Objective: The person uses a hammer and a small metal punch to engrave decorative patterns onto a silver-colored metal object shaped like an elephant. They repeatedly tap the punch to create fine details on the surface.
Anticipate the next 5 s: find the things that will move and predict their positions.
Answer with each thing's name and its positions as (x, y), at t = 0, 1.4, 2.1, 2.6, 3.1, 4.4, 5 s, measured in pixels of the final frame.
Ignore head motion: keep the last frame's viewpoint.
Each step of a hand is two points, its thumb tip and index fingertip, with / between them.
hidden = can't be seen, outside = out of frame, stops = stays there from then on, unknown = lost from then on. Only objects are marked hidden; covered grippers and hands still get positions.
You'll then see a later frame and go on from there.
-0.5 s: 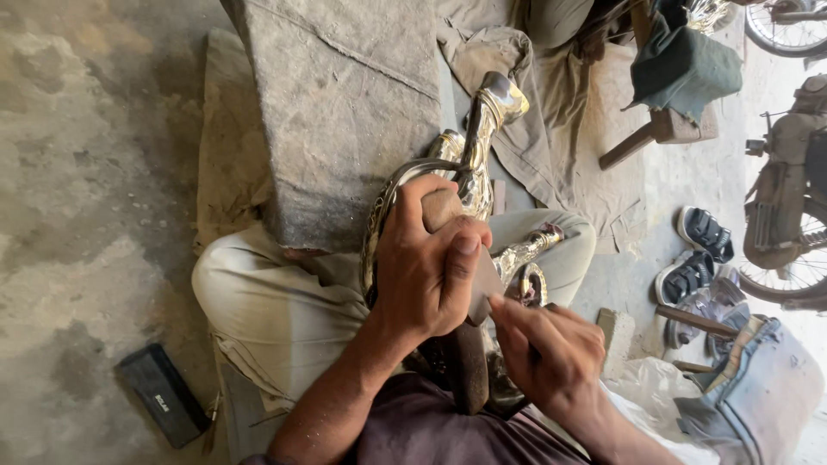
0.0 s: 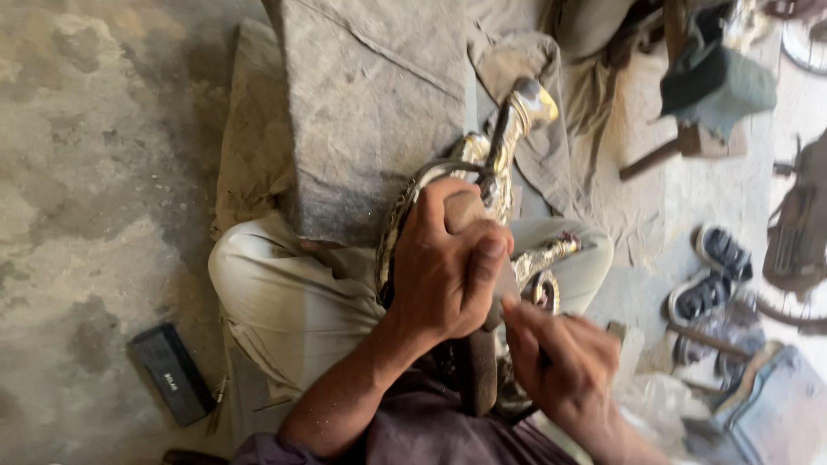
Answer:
wooden mallet with flat sharpening stone: (483, 297) (487, 308) (489, 313) (488, 315) (494, 314) (512, 286) (513, 281)
small metal punch: (501, 301) (504, 289) (506, 291) (513, 330) (512, 307) (521, 325) (517, 321)
left hand: (493, 242)/(500, 248) (497, 258)/(506, 250) (498, 260)/(507, 253) (512, 263)/(512, 251) (509, 262)/(512, 252) (518, 254)/(518, 240) (514, 251)/(516, 244)
right hand: (512, 323)/(513, 307) (519, 324)/(519, 306) (519, 325)/(520, 311) (522, 332)/(522, 316) (521, 330)/(522, 312) (530, 355)/(532, 325) (534, 344)/(533, 320)

